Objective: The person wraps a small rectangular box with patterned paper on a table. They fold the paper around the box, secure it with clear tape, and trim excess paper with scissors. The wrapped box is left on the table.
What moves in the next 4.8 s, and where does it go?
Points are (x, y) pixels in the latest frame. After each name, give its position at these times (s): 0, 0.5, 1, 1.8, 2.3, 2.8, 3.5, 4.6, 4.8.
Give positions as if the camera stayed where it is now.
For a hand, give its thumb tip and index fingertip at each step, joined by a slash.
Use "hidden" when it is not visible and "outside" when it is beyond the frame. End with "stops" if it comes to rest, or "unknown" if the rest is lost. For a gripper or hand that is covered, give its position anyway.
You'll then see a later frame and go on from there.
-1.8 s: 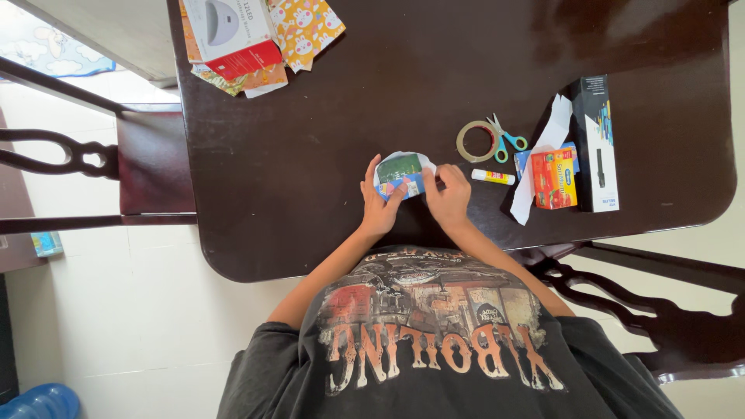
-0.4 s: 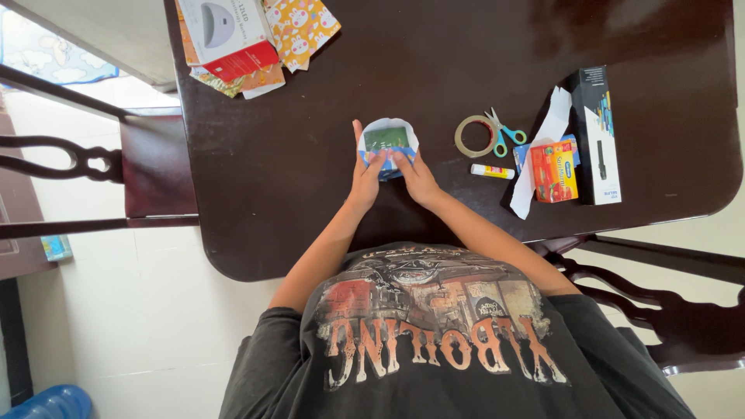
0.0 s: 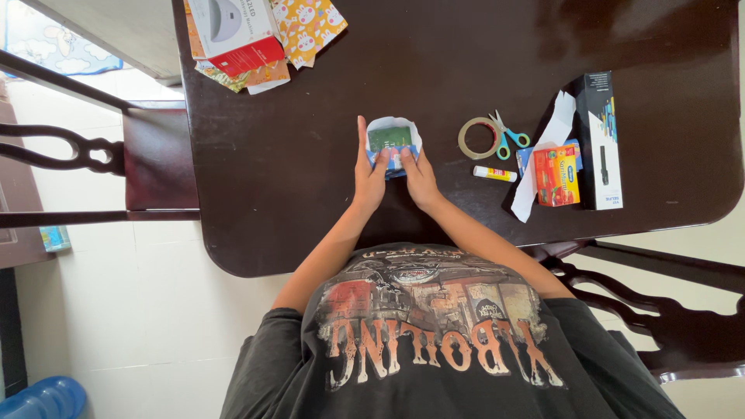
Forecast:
small green box in blue patterned wrapping paper: (393, 147) (393, 151) (394, 149) (351, 129) stops
roll of clear tape: (480, 139) (480, 139) (480, 139) (480, 139) (466, 138) (448, 178) (434, 183) (437, 170) (434, 177)
left hand: (385, 151)/(359, 121) (390, 161)/(368, 131) (382, 151)/(366, 127) (394, 164)/(358, 129) (423, 197)/(431, 189) (437, 184)/(432, 172) (421, 180)/(418, 179) (428, 146)/(428, 153) (424, 149)/(425, 156)
right hand: (406, 149)/(408, 129) (401, 161)/(394, 152) (407, 151)/(419, 126) (437, 175)/(457, 133) (472, 154)/(470, 150) (456, 187)/(456, 180) (442, 191)/(441, 184) (439, 170)/(438, 172) (475, 146)/(465, 151)

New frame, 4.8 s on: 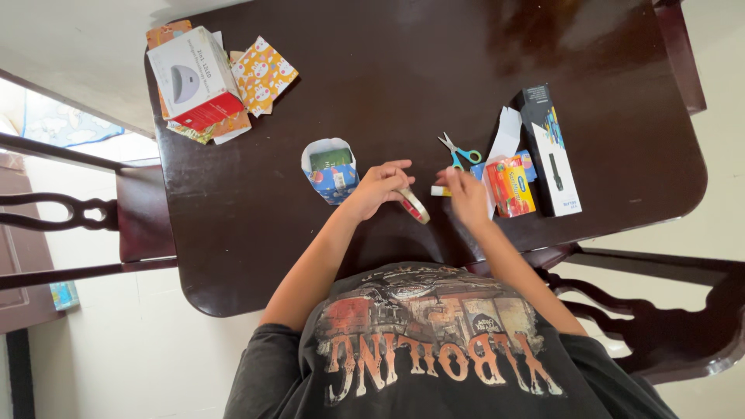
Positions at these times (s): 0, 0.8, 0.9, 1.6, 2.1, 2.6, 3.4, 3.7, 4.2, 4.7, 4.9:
roll of clear tape: (413, 206) (402, 207) (401, 209) (403, 215) (413, 210) (415, 189) (415, 195) (409, 182) (396, 188) stops
scissors with turquoise handles: (458, 151) (442, 153) (441, 165) (426, 199) (445, 197) (458, 145) (444, 155) stops
small piece of clear tape: hidden hidden hidden hidden hidden (412, 149) (443, 139) (452, 148) (411, 150) (372, 141) (373, 144)
left hand: (403, 180)/(405, 187) (401, 171)/(410, 170) (400, 173)/(410, 168) (408, 180)/(406, 184) (410, 171)/(410, 173) (404, 164)/(402, 152) (404, 165)/(377, 152) (406, 163)/(387, 142) (335, 203)/(303, 185) (346, 195)/(321, 151) (347, 195)/(324, 154)
right hand: (451, 172)/(443, 178) (457, 160)/(453, 151) (470, 172)/(458, 158) (464, 200)/(439, 190) (483, 199)/(458, 181) (475, 158)/(476, 144) (451, 146)/(454, 145) (456, 158)/(458, 153) (411, 171)/(418, 154) (360, 190)/(376, 148) (359, 191)/(376, 149)

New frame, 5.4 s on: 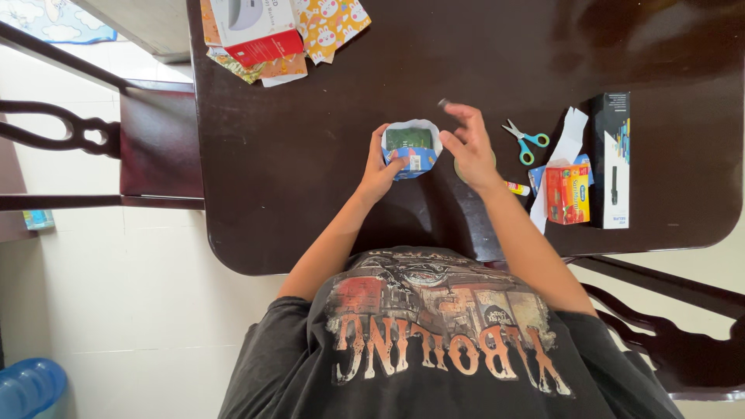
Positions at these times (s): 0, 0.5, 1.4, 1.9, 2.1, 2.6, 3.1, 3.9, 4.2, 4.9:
small piece of clear tape: (442, 104) (408, 144) (411, 145) hidden hidden hidden hidden hidden hidden hidden
left hand: (406, 159)/(394, 127) (408, 155)/(394, 126) (411, 160)/(399, 130) (411, 161)/(398, 129) (410, 161)/(398, 129) (413, 175)/(390, 126) (412, 174)/(392, 125) (402, 174)/(390, 150) (450, 178)/(449, 162) (450, 176)/(448, 176)
right hand: (438, 140)/(448, 113) (415, 155)/(424, 150) (415, 157)/(423, 144) (414, 143)/(423, 132) (415, 126)/(418, 124) (428, 168)/(410, 158) (422, 166)/(407, 154) (478, 160)/(485, 162) (470, 180)/(478, 178) (464, 189)/(471, 188)

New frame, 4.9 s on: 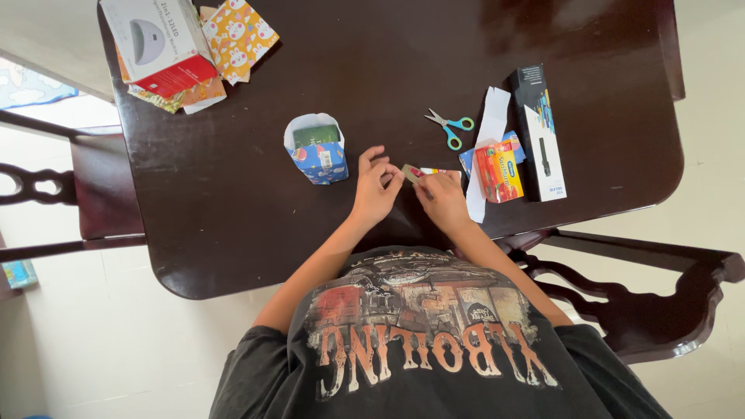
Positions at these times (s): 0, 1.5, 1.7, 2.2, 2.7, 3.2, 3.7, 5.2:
small green box in blue patterned wrapping paper: (315, 148) (315, 148) (315, 148) (315, 148) (315, 148) (315, 148) (315, 148) (296, 176)
roll of clear tape: (414, 176) (400, 191) (399, 193) (404, 200) (401, 205) (400, 196) (398, 168) (404, 166)
scissors with turquoise handles: (448, 127) (450, 145) (444, 163) (434, 180) (431, 181) (449, 154) (453, 125) (447, 137)
small piece of clear tape: hidden hidden hidden hidden hidden (408, 154) (405, 131) (384, 116)
left hand: (400, 175)/(399, 176) (393, 161)/(391, 166) (395, 159)/(391, 166) (403, 163)/(401, 169) (407, 173)/(400, 174) (399, 154)/(401, 149) (388, 139)/(396, 132) (331, 156)/(292, 130)
right hand: (415, 186)/(421, 184) (462, 154)/(449, 141) (465, 172)/(444, 158) (458, 184)/(436, 175) (459, 184)/(434, 174) (470, 164)/(450, 147) (457, 136)/(460, 120) (355, 159)/(388, 126)

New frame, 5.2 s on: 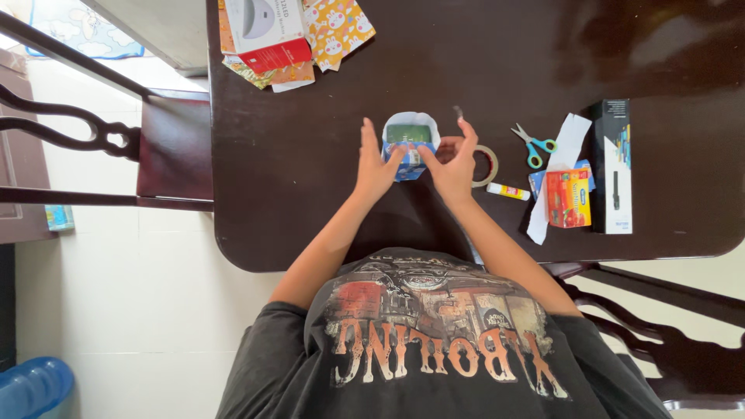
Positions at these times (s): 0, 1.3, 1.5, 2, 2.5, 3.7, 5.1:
small green box in blue patterned wrapping paper: (410, 145) (395, 157) (393, 157) (400, 156) (402, 159) stops
small piece of clear tape: (459, 112) (398, 123) (391, 132) (436, 109) (440, 99) (419, 99) (409, 110)
left hand: (398, 146)/(364, 117) (389, 160)/(384, 146) (386, 160)/(383, 149) (385, 161)/(384, 149) (389, 161)/(386, 162) (402, 203)/(400, 177) (400, 191)/(400, 179)
right hand: (423, 151)/(460, 123) (403, 165)/(406, 126) (401, 165)/(401, 137) (414, 156)/(440, 117) (422, 139)/(444, 109) (409, 139)/(425, 108) (398, 145)/(413, 118)

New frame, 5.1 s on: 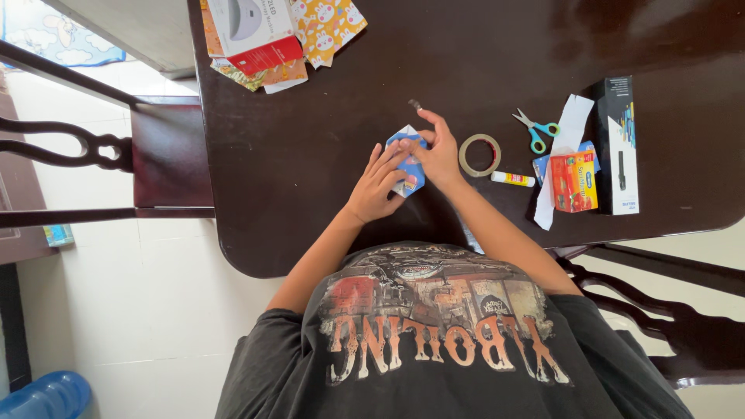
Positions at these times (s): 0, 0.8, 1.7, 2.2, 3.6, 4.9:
small piece of clear tape: (414, 105) (415, 103) (420, 120) hidden hidden hidden
left hand: (407, 189)/(407, 177) (402, 197)/(415, 181) (401, 191)/(406, 173) (403, 191)/(407, 172) (402, 193)/(407, 174) (379, 170)/(392, 160)
right hand: (404, 141)/(419, 113) (403, 138)/(419, 111) (425, 132)/(429, 121) (411, 163)/(419, 157) (410, 161)/(424, 133) (475, 160)/(471, 149)

